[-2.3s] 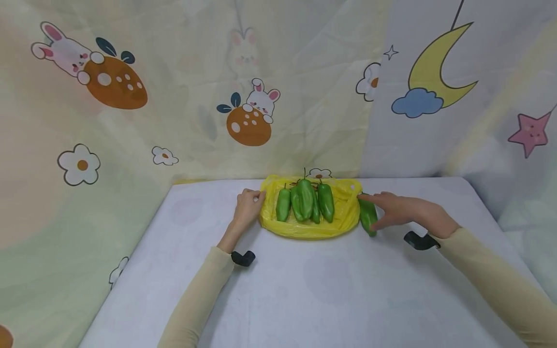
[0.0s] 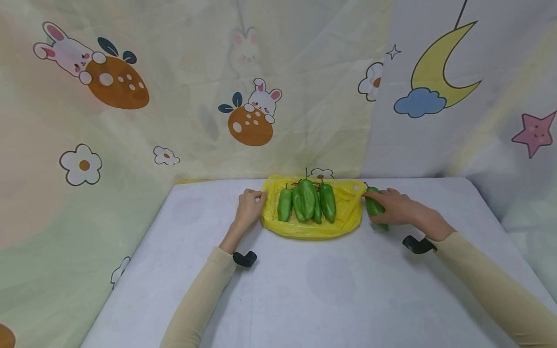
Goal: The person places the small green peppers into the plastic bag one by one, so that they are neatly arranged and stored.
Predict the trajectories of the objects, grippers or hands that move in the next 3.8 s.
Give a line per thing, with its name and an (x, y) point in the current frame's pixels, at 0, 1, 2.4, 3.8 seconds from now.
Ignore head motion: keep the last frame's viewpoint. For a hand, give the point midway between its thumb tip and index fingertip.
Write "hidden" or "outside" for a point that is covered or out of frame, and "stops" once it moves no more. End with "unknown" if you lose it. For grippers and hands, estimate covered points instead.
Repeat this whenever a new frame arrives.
small green pepper: (376, 208) (380, 186) (331, 190) (325, 200)
right hand: (370, 208) (372, 186) (325, 190) (316, 194)

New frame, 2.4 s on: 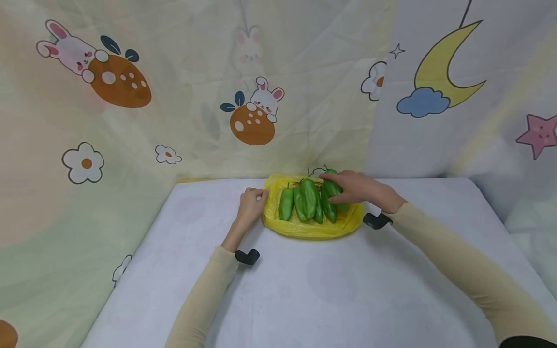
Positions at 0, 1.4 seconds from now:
small green pepper: (333, 189) (327, 199)

